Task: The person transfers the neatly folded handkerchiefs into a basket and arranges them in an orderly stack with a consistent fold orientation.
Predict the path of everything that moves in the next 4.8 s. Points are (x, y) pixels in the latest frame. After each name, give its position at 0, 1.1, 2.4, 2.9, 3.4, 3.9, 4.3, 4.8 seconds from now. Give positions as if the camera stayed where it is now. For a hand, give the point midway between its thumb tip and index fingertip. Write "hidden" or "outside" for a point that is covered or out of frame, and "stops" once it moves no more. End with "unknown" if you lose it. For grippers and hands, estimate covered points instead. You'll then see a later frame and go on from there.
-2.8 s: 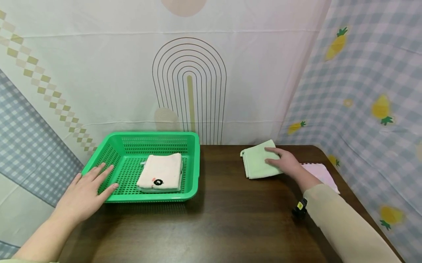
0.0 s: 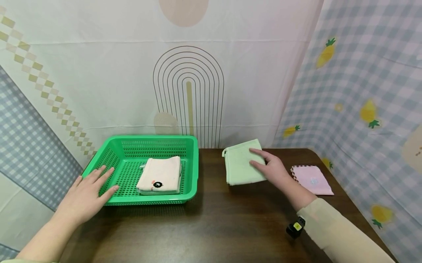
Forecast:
light green folded handkerchief: (245, 163) (236, 158) (219, 151) (210, 151) (199, 152) (188, 153) (182, 154) (174, 156)
right hand: (251, 155) (243, 150) (228, 143) (219, 142) (207, 143) (198, 144) (192, 144) (184, 146)

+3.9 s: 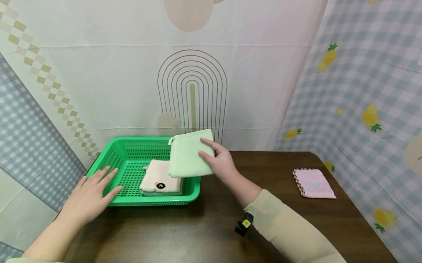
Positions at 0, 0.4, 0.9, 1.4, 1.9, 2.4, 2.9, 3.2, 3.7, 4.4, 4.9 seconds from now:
light green folded handkerchief: (191, 154) (185, 155) (177, 158) (170, 159) (165, 161) (162, 162) (161, 163) (160, 164) (159, 166) (159, 169) (161, 170)
right hand: (201, 146) (194, 145) (187, 148) (179, 149) (173, 150) (169, 152) (167, 153) (166, 154) (166, 157) (166, 162) (168, 166)

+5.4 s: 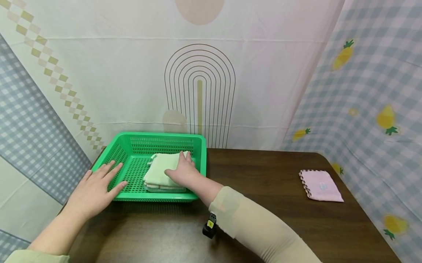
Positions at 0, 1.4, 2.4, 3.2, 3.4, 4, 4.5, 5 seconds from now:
right hand: (176, 159) (173, 155) (185, 159) (195, 164) (198, 166) (208, 171) (218, 176) (223, 181)

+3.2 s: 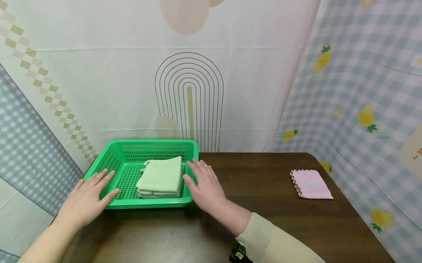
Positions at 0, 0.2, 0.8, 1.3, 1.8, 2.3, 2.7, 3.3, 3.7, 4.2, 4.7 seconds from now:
right hand: (187, 168) (191, 169) (201, 174) (210, 178) (215, 184) (222, 188) (227, 189) unknown

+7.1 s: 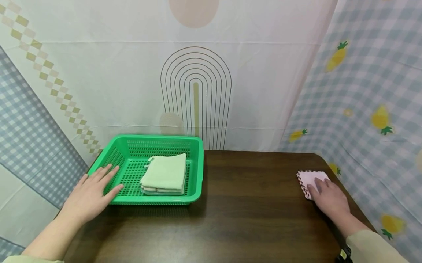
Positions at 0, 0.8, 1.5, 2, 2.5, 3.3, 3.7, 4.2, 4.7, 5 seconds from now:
pink handkerchief with striped trim: (317, 184) (315, 185) (315, 184) (316, 187) (316, 187) (313, 187) (311, 187) (306, 185) (302, 178) (300, 176)
right hand: (313, 182) (316, 178) (315, 178) (318, 178) (319, 180) (317, 183) (316, 184) (312, 180) (308, 175) (308, 172)

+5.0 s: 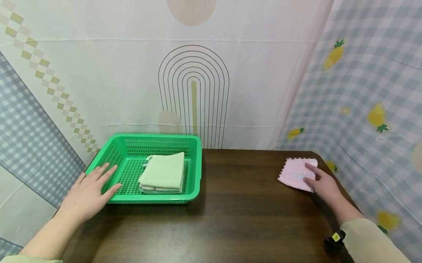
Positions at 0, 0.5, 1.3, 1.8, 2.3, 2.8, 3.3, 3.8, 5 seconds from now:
pink handkerchief with striped trim: (298, 174) (293, 171) (283, 168) (277, 167) (270, 165) (264, 164) (258, 163) (249, 161) (229, 155)
right hand: (305, 170) (301, 167) (290, 164) (285, 162) (278, 161) (272, 161) (266, 159) (257, 157) (238, 152)

